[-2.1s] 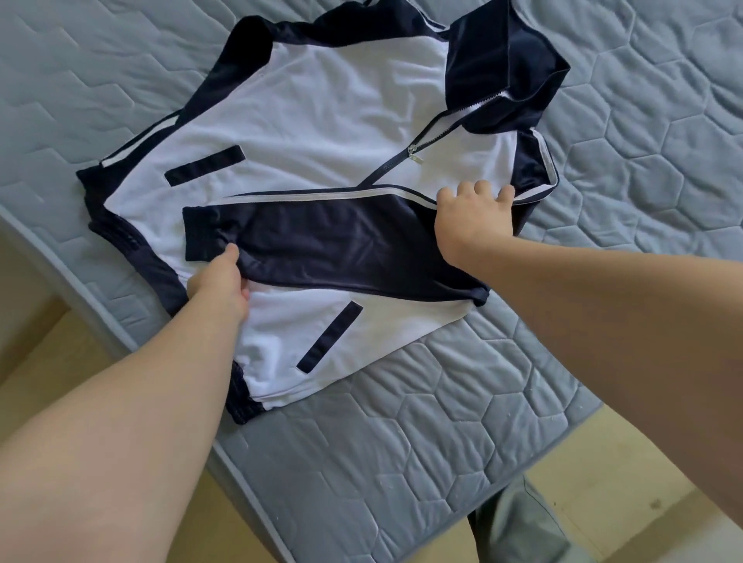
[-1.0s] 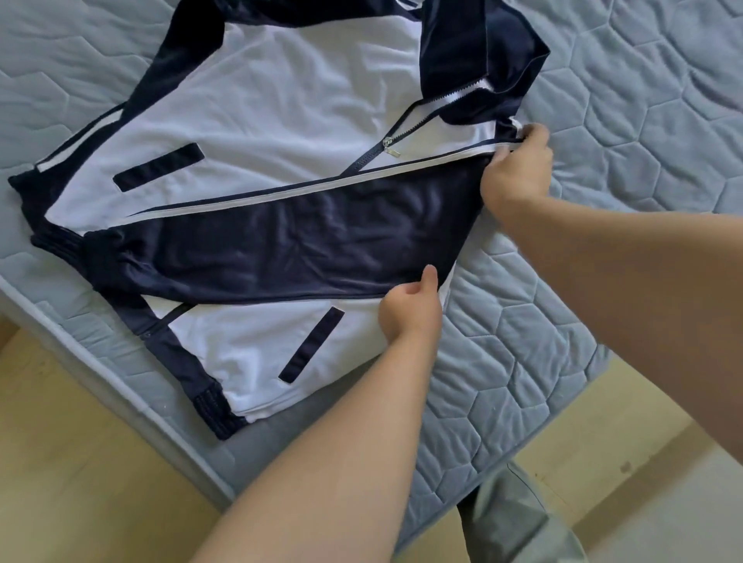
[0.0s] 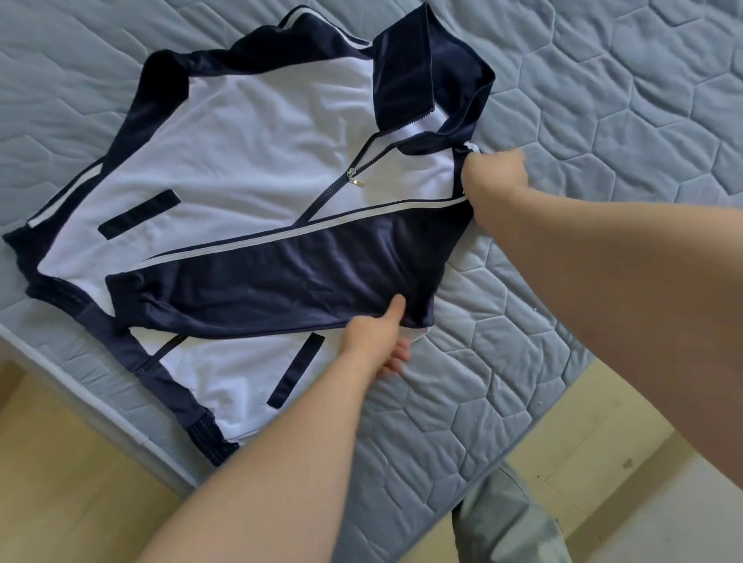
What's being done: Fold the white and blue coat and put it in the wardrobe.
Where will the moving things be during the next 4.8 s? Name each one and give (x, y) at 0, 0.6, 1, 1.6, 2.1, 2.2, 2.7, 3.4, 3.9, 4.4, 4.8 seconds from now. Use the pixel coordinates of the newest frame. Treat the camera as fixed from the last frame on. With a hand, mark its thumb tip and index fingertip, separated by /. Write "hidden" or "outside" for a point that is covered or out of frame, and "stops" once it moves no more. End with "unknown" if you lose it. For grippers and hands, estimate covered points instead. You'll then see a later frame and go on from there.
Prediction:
white and navy jacket: (267, 232) (256, 243) (227, 249) (233, 241) (109, 209) (97, 212) (173, 254) (196, 276) (255, 273) (257, 258) (242, 268)
left hand: (400, 295)/(407, 346) (185, 289)/(172, 254) (123, 279)/(127, 275) (73, 232)/(63, 219) outside outside (122, 172)/(128, 191) (127, 232)/(158, 245) (183, 217)/(217, 208) (186, 127)/(199, 99) (183, 137)/(205, 109)
right hand: (474, 158)/(492, 162) (308, 299)/(342, 276) (249, 303)/(283, 286) (121, 270)/(141, 247) outside/(20, 143) outside/(19, 141) (61, 259)/(50, 255) (136, 312)/(106, 310) (153, 305)/(200, 307) (169, 284)/(177, 301) (194, 340)/(188, 322)

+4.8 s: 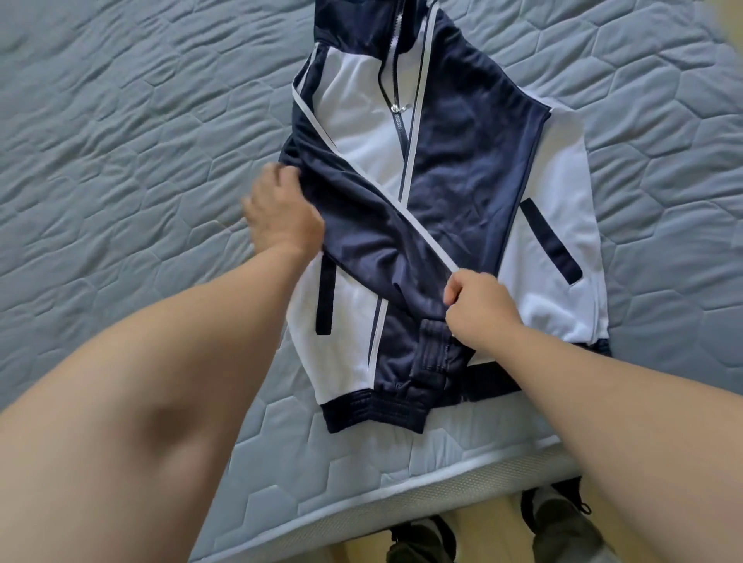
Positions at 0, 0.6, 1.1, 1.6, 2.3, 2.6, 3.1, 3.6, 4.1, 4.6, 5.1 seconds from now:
white and navy jacket: (430, 215) (435, 219) (425, 221) (435, 221) (423, 224) (417, 215) (406, 206) (420, 222) (415, 220) (428, 238) (420, 236)
left hand: (298, 200)/(290, 171) (341, 187)/(293, 176) (318, 212)/(306, 191) (339, 218)/(316, 197) (299, 61)/(294, 63) (300, 58)/(304, 65) (302, 97)/(293, 110) (315, 46)/(314, 60) (334, 146)/(322, 147) (371, 230)/(361, 212) (368, 226)/(355, 211)
right hand: (467, 308)/(447, 302) (522, 309)/(508, 265) (542, 300)/(544, 285) (537, 292)/(546, 257) (285, 209)/(290, 203) (276, 208)/(267, 193) (364, 99)/(354, 91) (437, 26)/(444, 26) (424, 123)/(434, 113) (455, 219)/(442, 196) (456, 220)/(437, 192)

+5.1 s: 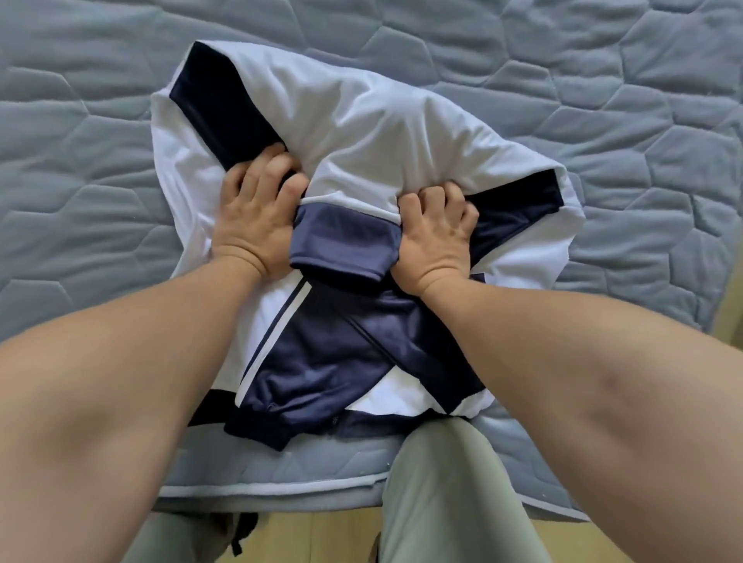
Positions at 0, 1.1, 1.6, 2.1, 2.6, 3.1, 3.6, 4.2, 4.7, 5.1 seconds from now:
white and navy jacket: (360, 250) (355, 279) (344, 335) (350, 336) (439, 338) (511, 377) (608, 423) (445, 356) (432, 346) (433, 343)
left hand: (304, 207)/(296, 179) (277, 226)/(296, 203) (230, 386)/(268, 348) (239, 406)/(283, 352) (542, 275)/(532, 232) (643, 258)/(622, 257) outside (412, 271)/(349, 236) (403, 363)/(392, 358) (409, 357)/(373, 344)
right hand: (407, 250)/(404, 207) (425, 248)/(412, 197) (398, 406)/(387, 382) (393, 443)/(391, 390) (454, 389)/(454, 381) (542, 414)/(535, 410) (667, 471)/(664, 490) (367, 462)/(389, 403) (492, 391)/(521, 372) (460, 390)/(504, 379)

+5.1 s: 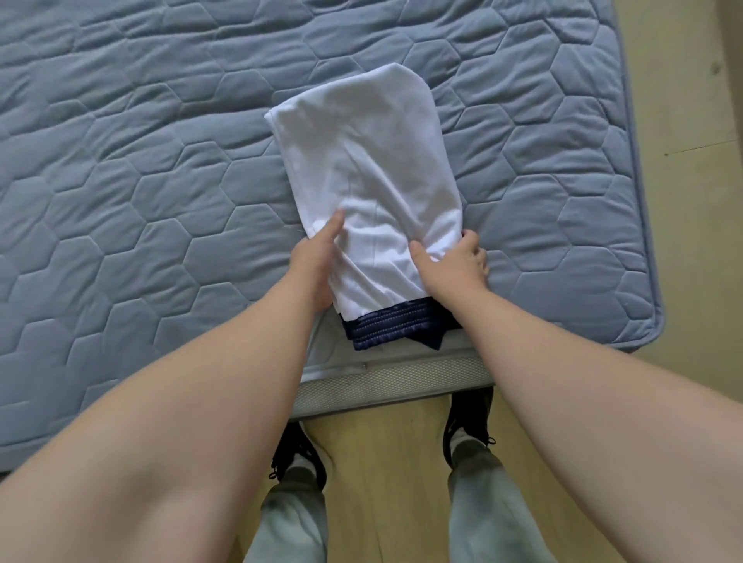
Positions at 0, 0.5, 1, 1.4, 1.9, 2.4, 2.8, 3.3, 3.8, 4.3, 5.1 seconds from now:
white and navy jacket: (374, 207) (376, 212) (383, 230) (383, 227) (381, 196) (387, 182) (386, 180) (547, 302) hidden hidden hidden
left hand: (345, 206)/(333, 235) (361, 284)/(347, 275) (301, 288)/(330, 245) (320, 283)/(359, 239) (328, 227)/(337, 221) (338, 190)/(331, 202) (331, 195)/(303, 193) unknown
right hand: (411, 242)/(460, 236) (423, 274)/(448, 265) (469, 255)/(439, 222) (450, 256)/(415, 237) (428, 252)/(420, 218) (420, 166)/(434, 188) (421, 157)/(460, 160) outside unknown

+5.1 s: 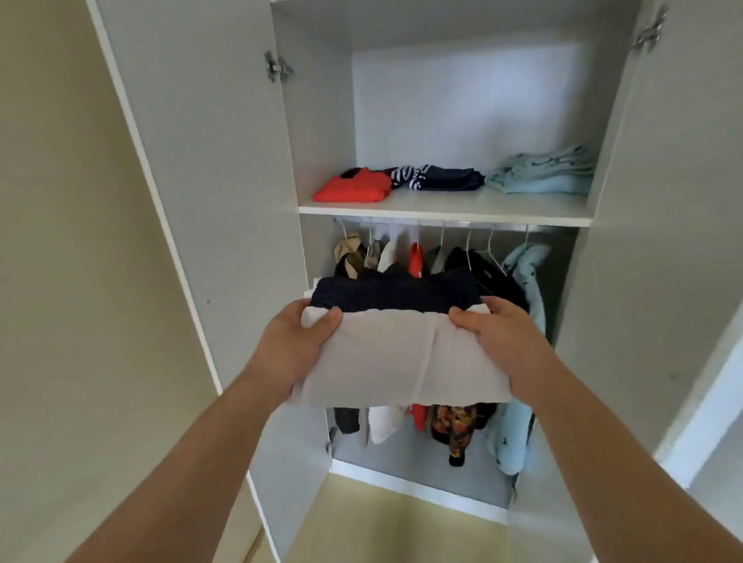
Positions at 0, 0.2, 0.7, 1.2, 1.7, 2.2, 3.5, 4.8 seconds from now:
white and navy jacket: (401, 342) (417, 284) (452, 188) (455, 199) (451, 212) (451, 212) (451, 212) (452, 203)
folded navy garment with white stripes: (447, 178) (447, 178) (447, 178) (447, 178) (447, 178) (447, 173) (381, 144) (375, 165)
left hand: (336, 303)/(330, 306) (364, 238)/(360, 241) (419, 158)/(414, 159) (442, 161)/(441, 148) (438, 154)/(430, 168) (425, 168)/(420, 172) (368, 135)/(366, 136) (429, 168)/(423, 178)
right hand: (448, 303)/(460, 300) (459, 247)/(480, 240) (485, 159)/(496, 160) (469, 164)/(478, 143) (461, 151)/(469, 163) (468, 165)/(478, 175) (396, 139)/(398, 142) (468, 161)/(484, 183)

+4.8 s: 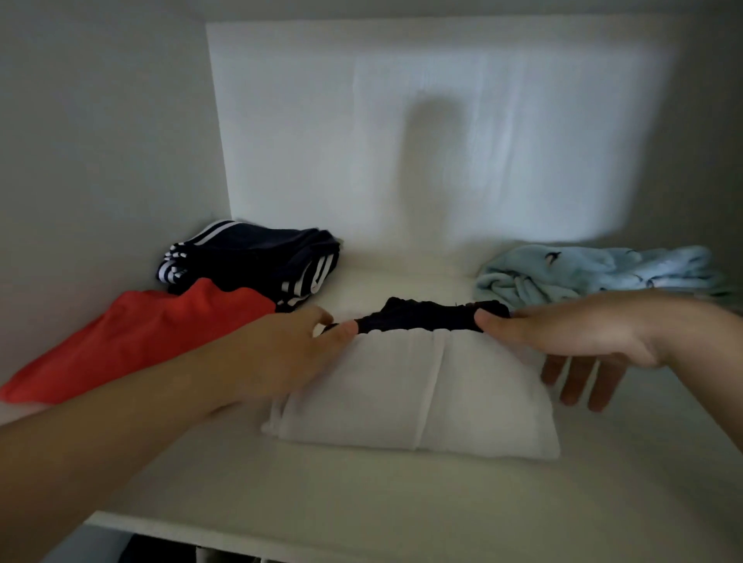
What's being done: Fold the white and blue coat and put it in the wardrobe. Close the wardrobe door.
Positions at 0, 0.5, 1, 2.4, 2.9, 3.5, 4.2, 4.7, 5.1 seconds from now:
white and navy jacket: (418, 377) (413, 359) (173, 266) (128, 321) stops
folded light blue patterned garment: (604, 276) (604, 276) (604, 276) (567, 292) (417, 273) (404, 268) (265, 395) stops
left hand: (356, 319)/(343, 322) (358, 334)/(341, 299) (105, 222)/(115, 195) (559, 282)/(544, 280) (387, 274)/(377, 266) (375, 280)/(371, 267) unknown
right hand: (472, 316)/(499, 345) (448, 323)/(444, 325) (220, 225)/(228, 243) (597, 292)/(601, 275) (419, 275)/(428, 261) (406, 278)/(421, 267) unknown

